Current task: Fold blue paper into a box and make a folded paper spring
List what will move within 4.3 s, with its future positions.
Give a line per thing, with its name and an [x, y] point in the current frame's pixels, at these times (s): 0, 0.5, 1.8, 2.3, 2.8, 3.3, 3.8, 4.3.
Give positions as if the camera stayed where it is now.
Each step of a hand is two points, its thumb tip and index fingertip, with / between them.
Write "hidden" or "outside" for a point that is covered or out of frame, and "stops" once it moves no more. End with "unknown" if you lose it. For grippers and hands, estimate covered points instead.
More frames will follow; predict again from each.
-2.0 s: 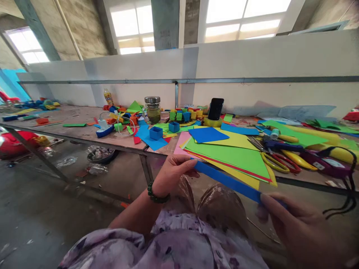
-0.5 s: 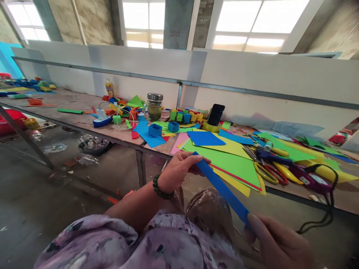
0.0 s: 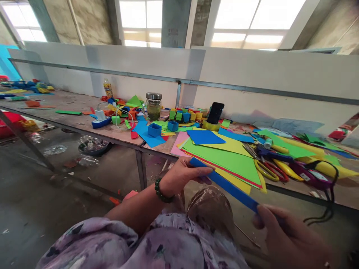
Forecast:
blue paper strip: [225, 185] [208, 170] [244, 170] [209, 153] [216, 167] [217, 163] [219, 161] [216, 159]
left hand: [212, 168]/[212, 170] [217, 165]/[218, 172] [222, 187]/[222, 197] [212, 174]/[217, 174] [216, 181]/[217, 185] [220, 185]/[219, 186] [223, 187]/[220, 188] [221, 186]/[222, 186]
right hand: [257, 206]/[257, 211] [223, 202]/[219, 206] [229, 171]/[232, 185] [219, 184]/[212, 179] [219, 196]/[210, 193] [218, 199]/[211, 195] [216, 200]/[211, 198] [213, 194]/[213, 197]

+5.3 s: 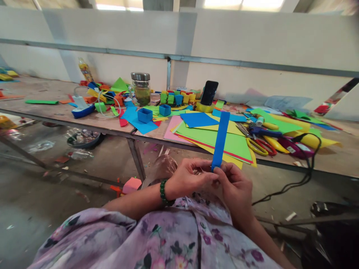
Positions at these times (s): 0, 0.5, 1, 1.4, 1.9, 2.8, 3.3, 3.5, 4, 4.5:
blue paper strip: [220, 140] [236, 154] [239, 161] [250, 177] [248, 162] [274, 184] [271, 185] [272, 203] [207, 217] [203, 169]
left hand: [219, 173]/[224, 170] [219, 178]/[217, 157] [219, 174]/[204, 183] [214, 169]/[206, 183] [219, 181]/[214, 188] [213, 178]/[208, 188] [209, 177]/[207, 189] [208, 176]/[202, 188] [206, 172]/[201, 184] [210, 159]/[216, 165]
right hand: [215, 169]/[219, 176] [217, 172]/[220, 185] [218, 171]/[222, 188] [214, 185]/[216, 184] [216, 172]/[217, 175] [218, 176]/[216, 178] [215, 177]/[213, 178] [214, 180]/[211, 175] [211, 185]/[203, 168] [216, 161]/[214, 155]

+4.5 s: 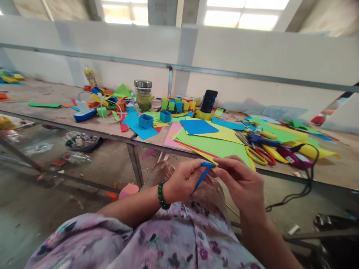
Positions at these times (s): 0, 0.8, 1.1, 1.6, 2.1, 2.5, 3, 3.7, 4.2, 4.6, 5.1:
blue paper strip: [202, 177] [209, 176] [202, 168] [195, 166] [209, 155] [246, 185] [244, 197] [208, 197] [205, 189] [187, 204] [220, 155]
left hand: [209, 168]/[215, 173] [217, 180]/[210, 192] [211, 176]/[202, 172] [213, 175]/[217, 169] [209, 175]/[211, 184] [206, 176]/[209, 184] [203, 176]/[208, 182] [200, 170]/[211, 163] [205, 185]/[205, 154] [203, 192]/[209, 159] [197, 168]/[204, 152]
right hand: [216, 170]/[214, 163] [212, 173]/[212, 180] [216, 162]/[220, 177] [224, 167]/[215, 177] [204, 184]/[213, 185] [218, 179]/[220, 177] [216, 184]/[215, 182] [208, 186]/[199, 174] [205, 181]/[215, 193] [201, 180]/[202, 195] [237, 159]/[228, 176]

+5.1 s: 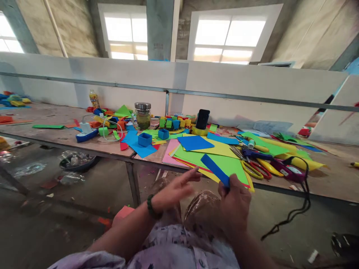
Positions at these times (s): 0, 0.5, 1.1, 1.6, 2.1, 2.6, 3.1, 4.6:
blue paper strip: [216, 170] [220, 184] [223, 194] [221, 195] [221, 192] [227, 204] [226, 192] [202, 196]
left hand: [195, 185]/[201, 168] [201, 192]/[209, 189] [205, 195]/[210, 193] [199, 189]/[204, 188] [197, 191]/[204, 188] [208, 199]/[206, 212] [203, 194]/[199, 207] [201, 197]/[207, 207]
right hand: [231, 175]/[225, 192] [207, 193]/[212, 191] [207, 192]/[208, 191] [206, 192]/[207, 192] [204, 190]/[207, 188] [201, 195]/[202, 201] [210, 193]/[211, 196] [209, 199]/[206, 190]

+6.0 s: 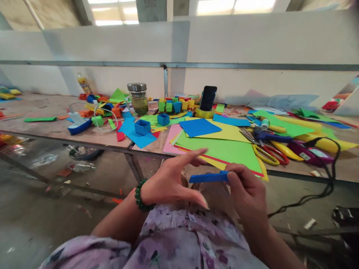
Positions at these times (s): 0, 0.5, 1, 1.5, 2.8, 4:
blue paper strip: [209, 178] [200, 150] [221, 163] [212, 186] [208, 208] [197, 185]
left hand: [214, 206]/[211, 163] [207, 155]/[215, 159] [209, 172]/[208, 180] [200, 191]/[200, 197] [200, 191]/[194, 204] [200, 181]/[202, 187]
right hand: [226, 172]/[224, 174] [211, 166]/[212, 170] [211, 167]/[213, 168] [204, 188]/[206, 187] unknown

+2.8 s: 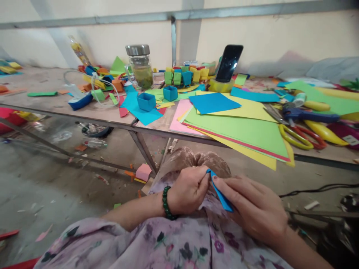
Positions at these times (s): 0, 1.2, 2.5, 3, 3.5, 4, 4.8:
blue paper strip: [219, 192] [208, 168] [220, 177] [237, 152] [223, 163] [235, 168] [227, 177]
left hand: [211, 174]/[203, 186] [213, 163]/[215, 170] [230, 187]/[212, 196] [231, 176]/[235, 156] [219, 168]/[230, 161] [221, 169]/[227, 168] [222, 166]/[218, 178]

